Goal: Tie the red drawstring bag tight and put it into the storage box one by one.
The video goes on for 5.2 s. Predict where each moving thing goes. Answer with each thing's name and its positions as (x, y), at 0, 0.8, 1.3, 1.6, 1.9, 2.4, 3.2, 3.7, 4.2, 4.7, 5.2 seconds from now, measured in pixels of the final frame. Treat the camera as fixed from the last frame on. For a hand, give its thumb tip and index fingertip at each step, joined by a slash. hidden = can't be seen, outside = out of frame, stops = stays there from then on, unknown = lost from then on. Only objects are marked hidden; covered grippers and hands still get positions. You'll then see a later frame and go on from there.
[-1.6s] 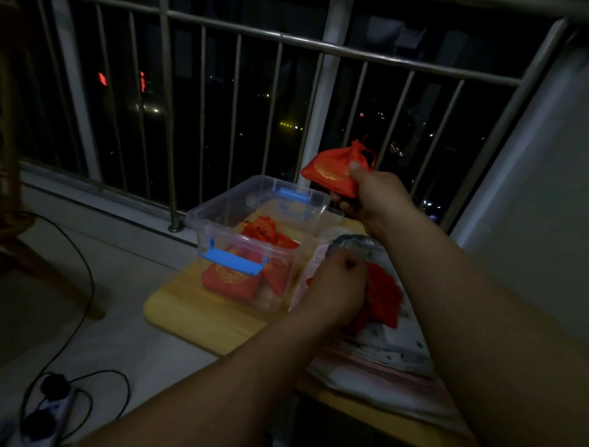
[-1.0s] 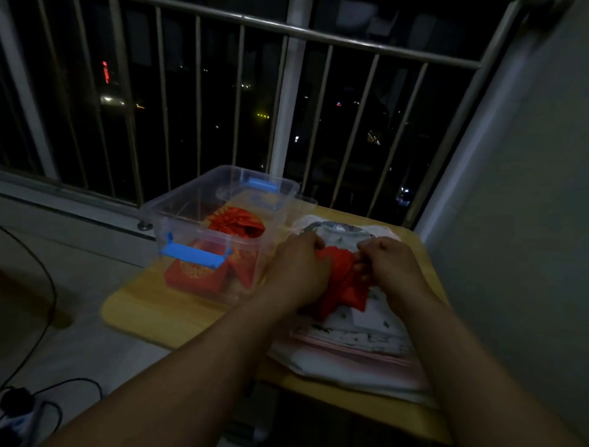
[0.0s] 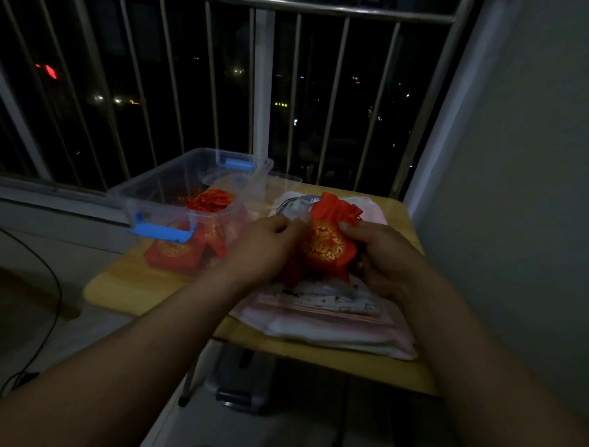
red drawstring bag with gold emblem: (329, 240) (331, 263) (329, 266) (328, 273) (335, 289) (336, 287) (331, 290) stops
left hand: (310, 211)/(305, 240) (319, 207)/(326, 227) (292, 203)/(306, 211) (309, 195)/(322, 223) (344, 238)/(347, 251) (338, 214)/(347, 227) (327, 189)/(344, 199) (340, 226)/(345, 234) (334, 233)/(329, 245) (335, 245)/(331, 245) (332, 248)/(323, 251)
right hand: (338, 225)/(327, 221) (359, 222)/(343, 223) (383, 224)/(382, 238) (377, 217)/(366, 232) (356, 203)/(341, 209) (337, 240)/(332, 241) (327, 245)/(325, 246) (339, 242)/(331, 242) stops

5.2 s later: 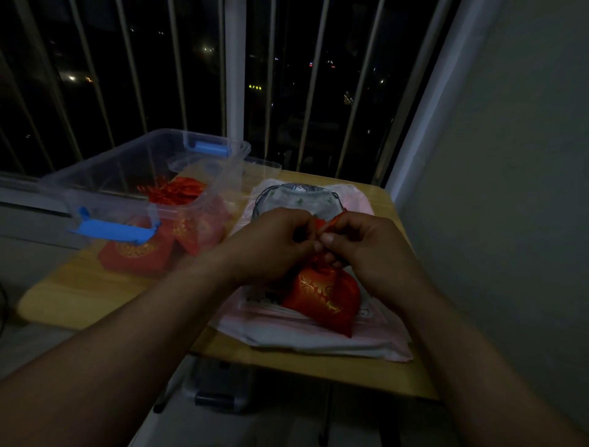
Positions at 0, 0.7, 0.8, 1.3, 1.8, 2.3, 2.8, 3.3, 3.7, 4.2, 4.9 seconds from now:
red drawstring bag with gold emblem: (322, 291) (322, 293) (322, 293) (324, 291) (325, 280) (325, 274) (330, 247) (308, 205) (189, 124) hidden hidden
left hand: (319, 243)/(309, 246) (320, 234)/(318, 242) (324, 233)/(320, 243) (322, 231)/(320, 239) (315, 226)/(311, 240) (329, 237)/(320, 251) (322, 211)/(319, 229) (264, 197)/(286, 210) (277, 216)/(280, 224) (268, 222)/(268, 222) (294, 238)/(272, 221)
right hand: (327, 237)/(321, 238) (323, 230)/(315, 227) (325, 228)/(317, 225) (329, 224)/(322, 223) (346, 219)/(336, 222) (348, 212)/(338, 221) (344, 218)/(337, 231) (324, 193)/(315, 194) (209, 109)/(209, 130) (315, 206)/(306, 218) (300, 242)/(298, 227)

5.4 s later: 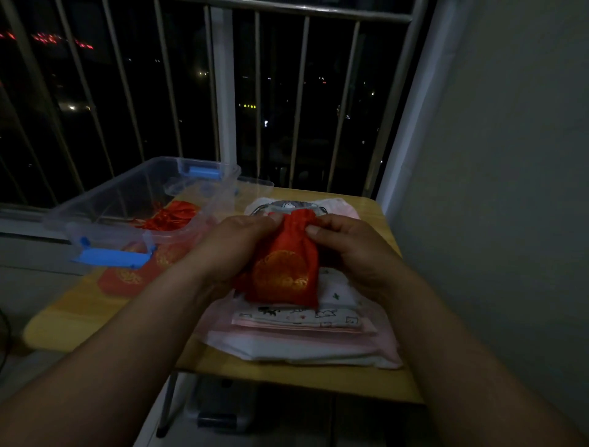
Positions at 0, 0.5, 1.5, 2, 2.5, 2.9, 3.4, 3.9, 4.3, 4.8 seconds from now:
red drawstring bag with gold emblem: (286, 263) (290, 272) (291, 267) (294, 280) (303, 302) (297, 294) (296, 290) (293, 291) (289, 303) (293, 301)
left hand: (283, 217)/(294, 231) (289, 221)/(299, 220) (248, 210)/(271, 216) (255, 206)/(269, 221) (320, 237)/(318, 254) (300, 219)/(313, 231) (289, 217)/(301, 227) (293, 196)/(283, 212) (309, 199)/(304, 233) (304, 241)/(307, 221)
right hand: (308, 230)/(299, 230) (322, 234)/(317, 244) (361, 221)/(364, 236) (358, 222)/(370, 236) (327, 202)/(316, 206) (309, 249)/(305, 251) (313, 236)/(306, 237) (309, 248)/(308, 250) (298, 254)/(291, 252) (306, 249)/(298, 253)

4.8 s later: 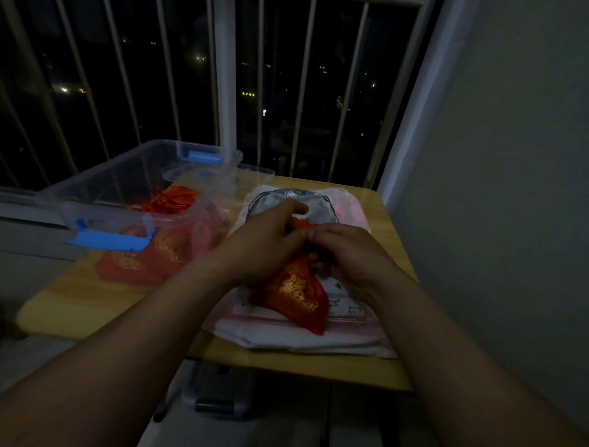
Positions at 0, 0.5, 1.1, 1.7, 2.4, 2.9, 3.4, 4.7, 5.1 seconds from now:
red drawstring bag with gold emblem: (294, 288) (299, 288) (294, 281) (293, 279) (295, 285) (296, 287) (297, 287) (300, 269) (302, 269)
left hand: (308, 228)/(311, 208) (315, 240)/(308, 242) (293, 209)/(284, 236) (300, 227)/(303, 233) (310, 239)/(305, 241) (306, 240)/(301, 243) (306, 235)/(306, 244) (299, 229)/(294, 237) (302, 222)/(296, 232)
right hand: (309, 237)/(301, 240) (315, 236)/(309, 240) (312, 232)/(310, 238) (318, 229)/(312, 235) (315, 229)/(312, 235) (312, 230)/(307, 234) (307, 230)/(302, 233) (328, 219)/(321, 226) (329, 218)/(324, 224)

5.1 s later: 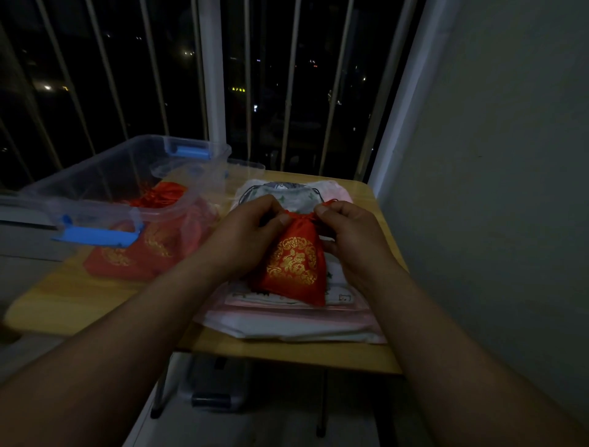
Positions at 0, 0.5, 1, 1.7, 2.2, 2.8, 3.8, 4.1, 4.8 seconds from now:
red drawstring bag with gold emblem: (294, 261) (290, 241) (293, 209) (164, 199) stops
red drawstring bag with gold emblem: hidden hidden hidden hidden (275, 231) (269, 235) (291, 239) (293, 247) (297, 245)
left hand: (291, 213)/(285, 224) (280, 208)/(287, 208) (246, 203)/(261, 209) (244, 207)/(257, 205) (276, 234)/(257, 223) (262, 208)/(256, 185) (278, 202)/(285, 193) (277, 193)/(288, 200) (263, 191)/(284, 197)
right hand: (317, 209)/(313, 215) (310, 196)/(300, 203) (298, 193)/(295, 193) (228, 125)/(228, 138) (303, 223)/(292, 230) (293, 215)/(286, 228) (319, 194)/(294, 213) (294, 222)/(288, 217) (328, 198)/(310, 200)

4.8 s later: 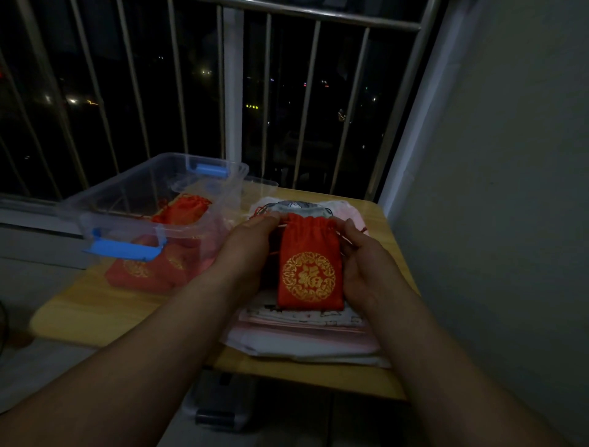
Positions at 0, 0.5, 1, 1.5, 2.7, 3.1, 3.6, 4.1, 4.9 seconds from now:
red drawstring bag with gold emblem: (310, 265) (309, 273) (312, 291) (321, 292) (309, 290) (305, 307) (299, 313) (302, 300) (302, 301)
left hand: (279, 212)/(299, 218) (253, 213)/(272, 222) (303, 219)/(303, 244) (309, 224)/(311, 240) (279, 208)/(295, 225) (293, 191)/(316, 206) (331, 204)/(344, 209) (307, 239)/(303, 245) (310, 254)/(307, 257)
right hand: (341, 221)/(324, 222) (358, 225)/(353, 242) (349, 215)/(329, 238) (332, 227)/(323, 233) (310, 237)/(303, 238) (299, 251)/(295, 253) (305, 259)/(292, 243) (312, 246)/(307, 254) (316, 252)/(312, 248)

